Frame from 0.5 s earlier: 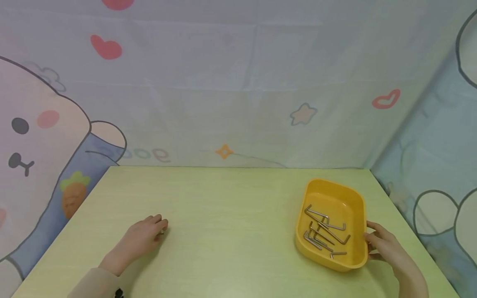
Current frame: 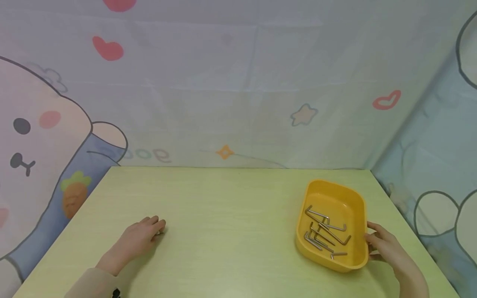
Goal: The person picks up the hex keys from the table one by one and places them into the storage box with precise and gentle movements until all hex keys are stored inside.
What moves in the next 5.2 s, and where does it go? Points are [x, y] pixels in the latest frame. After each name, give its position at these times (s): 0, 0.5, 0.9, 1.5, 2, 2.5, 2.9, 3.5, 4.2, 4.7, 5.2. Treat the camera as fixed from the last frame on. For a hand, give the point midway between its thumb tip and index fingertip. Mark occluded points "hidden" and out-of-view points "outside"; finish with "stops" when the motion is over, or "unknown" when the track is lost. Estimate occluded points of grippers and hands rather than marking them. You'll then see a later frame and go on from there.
small silver hex key: [160, 233] [167, 231] [172, 229] [181, 226] [191, 225] [202, 222] [214, 219] [231, 215] [253, 210] [269, 210] [286, 212]
left hand: [162, 229] [163, 228] [165, 227] [177, 223] [187, 223] [199, 220] [211, 218] [228, 213] [249, 208] [263, 208] [279, 210]

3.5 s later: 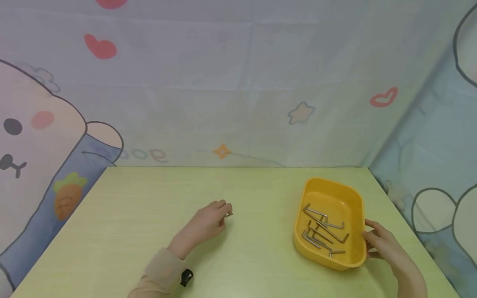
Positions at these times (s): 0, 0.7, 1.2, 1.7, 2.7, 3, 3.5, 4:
small silver hex key: [229, 215] [251, 209] [267, 209] [284, 211] [319, 217] [327, 223] [340, 232] [342, 241]
left hand: [225, 213] [247, 208] [261, 207] [277, 209] [306, 213] [319, 218] [328, 230] [333, 238]

